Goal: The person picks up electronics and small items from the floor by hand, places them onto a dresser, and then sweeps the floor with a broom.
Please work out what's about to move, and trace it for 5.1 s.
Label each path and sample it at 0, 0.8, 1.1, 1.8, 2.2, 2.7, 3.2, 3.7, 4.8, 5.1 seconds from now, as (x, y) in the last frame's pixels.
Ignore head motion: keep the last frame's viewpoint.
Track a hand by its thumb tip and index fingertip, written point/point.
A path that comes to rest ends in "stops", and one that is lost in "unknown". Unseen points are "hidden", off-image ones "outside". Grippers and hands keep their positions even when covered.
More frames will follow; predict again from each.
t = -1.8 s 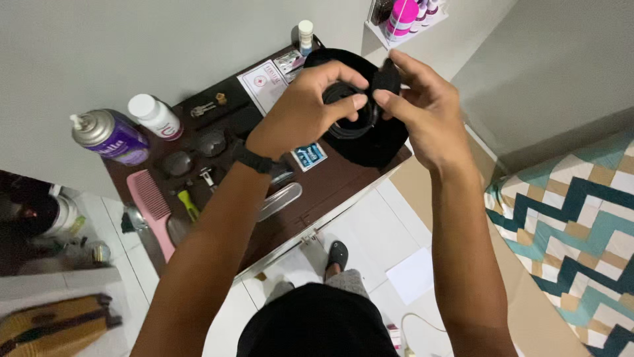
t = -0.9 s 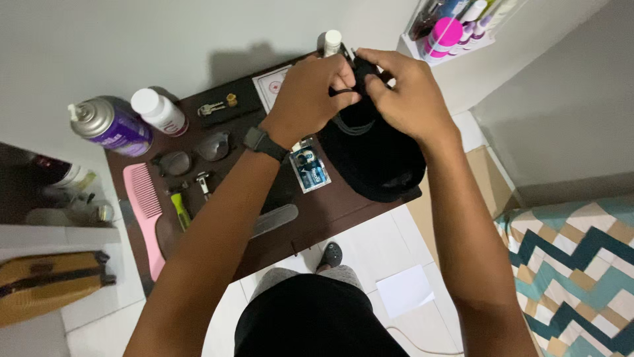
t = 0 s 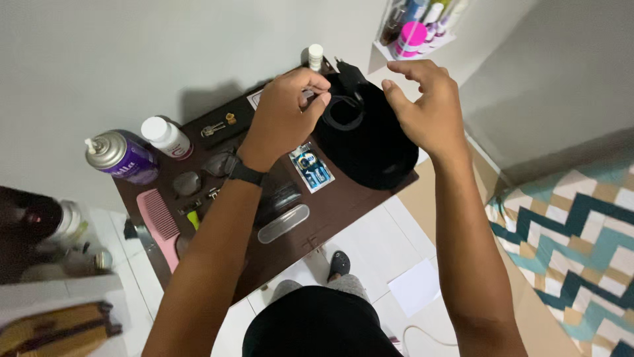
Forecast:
white charger with coiled cable: hidden (355, 345) (355, 345) (355, 345) (355, 345) (355, 355) outside outside (400, 129) (394, 135)
left hand: (327, 96)/(326, 89) (414, 317)/(413, 306) outside/(387, 353) outside (333, 353)/(333, 347) (334, 351)/(333, 345) outside/(384, 355) outside/(412, 350) (368, 135)/(361, 135) (360, 141)/(350, 146)
right hand: (387, 86)/(390, 67) outside outside outside (337, 346)/(350, 346) (343, 351)/outside outside outside/(430, 346) (412, 141)/(411, 104) (400, 146)/(401, 109)

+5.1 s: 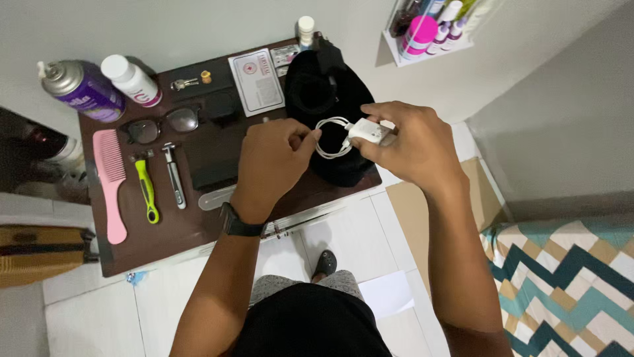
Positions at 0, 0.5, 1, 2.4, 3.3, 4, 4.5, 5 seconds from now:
pink sachet: (316, 316) (316, 316) (316, 316) (316, 316) (316, 316) (311, 320) (319, 347) outside
left hand: (318, 134)/(310, 136) (319, 137)/(313, 132) (316, 148)/(308, 127) outside (292, 353)/(292, 346) (308, 320)/(315, 308) (308, 351)/(315, 352) outside/(355, 348)
right hand: (354, 147)/(365, 110) (347, 145)/(368, 121) (367, 142)/(375, 129) outside outside outside/(291, 354) (323, 355)/(320, 352) outside

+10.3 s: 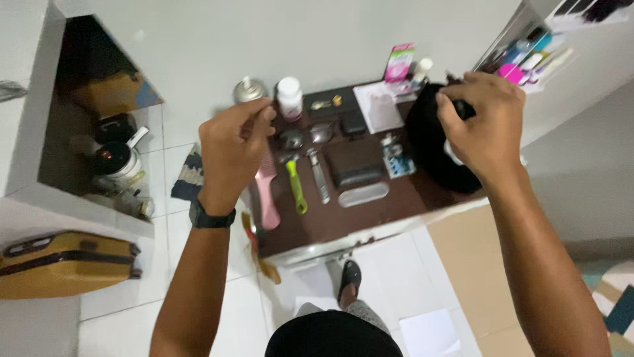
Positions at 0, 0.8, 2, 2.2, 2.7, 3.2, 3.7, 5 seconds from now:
straw broom with blue handle: (256, 248) (256, 248) (256, 248) (256, 248) (250, 242) (260, 245) (232, 265) (228, 258)
left hand: (273, 114)/(272, 101) (231, 271)/(238, 260) outside outside (103, 281)/(114, 276) (146, 219)/(156, 218) (172, 186)/(178, 190) (130, 247)/(138, 249)
right hand: (443, 102)/(444, 100) (379, 286)/(383, 280) outside outside (225, 247)/(227, 244) (260, 239)/(267, 232) (194, 287)/(194, 292) (172, 288)/(170, 288)

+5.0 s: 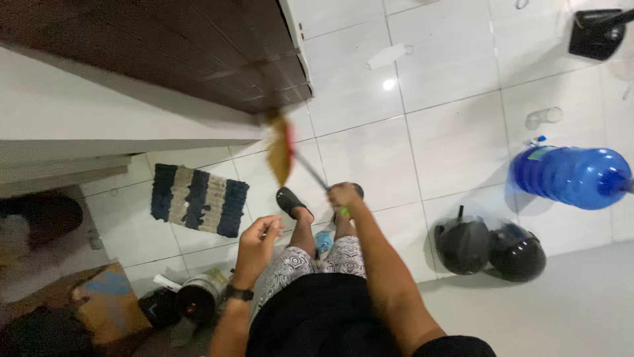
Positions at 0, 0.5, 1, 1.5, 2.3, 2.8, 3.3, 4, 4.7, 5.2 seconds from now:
straw broom with blue handle: (300, 161) (415, 112) (291, 179) (382, 116) (326, 165) (405, 129) (238, 216) (354, 149) (415, 109) (317, 145)
left hand: (278, 223)/(282, 218) (284, 230)/(287, 224) (303, 221)/(307, 217) (302, 233)/(304, 228) (309, 249)/(305, 244) (301, 251)/(300, 247) (263, 251)/(264, 248) (224, 231)/(231, 230) (229, 198)/(235, 196) (285, 164)/(288, 164)
right hand: (328, 194)/(328, 197) (369, 166)/(388, 159) (334, 216)/(333, 217) (378, 157)/(379, 156) (348, 193)/(346, 190) (376, 210)/(390, 201) (283, 254)/(282, 255) (319, 232)/(332, 221) (374, 150)/(382, 147) (346, 205)/(342, 193)

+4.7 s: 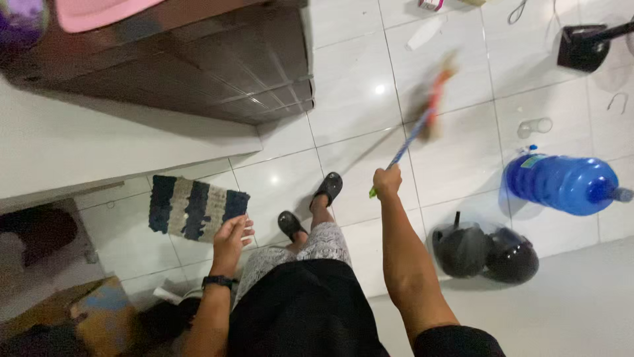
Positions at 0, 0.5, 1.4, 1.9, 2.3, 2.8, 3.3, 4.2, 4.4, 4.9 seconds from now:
straw broom with blue handle: (419, 126) (333, 158) (421, 203) (317, 290) (386, 259) (399, 327) (320, 315) (285, 321) (286, 325) (292, 315)
mustard yellow suitcase: hidden hidden (314, 325) (314, 325) (314, 325) (314, 325) (314, 325) (314, 325) (317, 322) (348, 292)
left hand: (244, 217)/(248, 214) (301, 185)/(302, 184) (344, 165)/(341, 167) (361, 199)/(356, 200) (358, 232)/(353, 227) (345, 305)/(366, 318) (307, 305)/(310, 319) (300, 319)/(296, 337) (307, 315)/(299, 341) (323, 286)/(325, 312)
right hand: (382, 167)/(389, 164) (355, 222)/(350, 210) (330, 262)/(345, 261) (269, 280)/(265, 279) (332, 262)/(337, 258) (339, 336)/(340, 318) (297, 301)/(291, 294) (279, 323)/(284, 313) (278, 326)/(283, 315) (277, 316)/(280, 301)

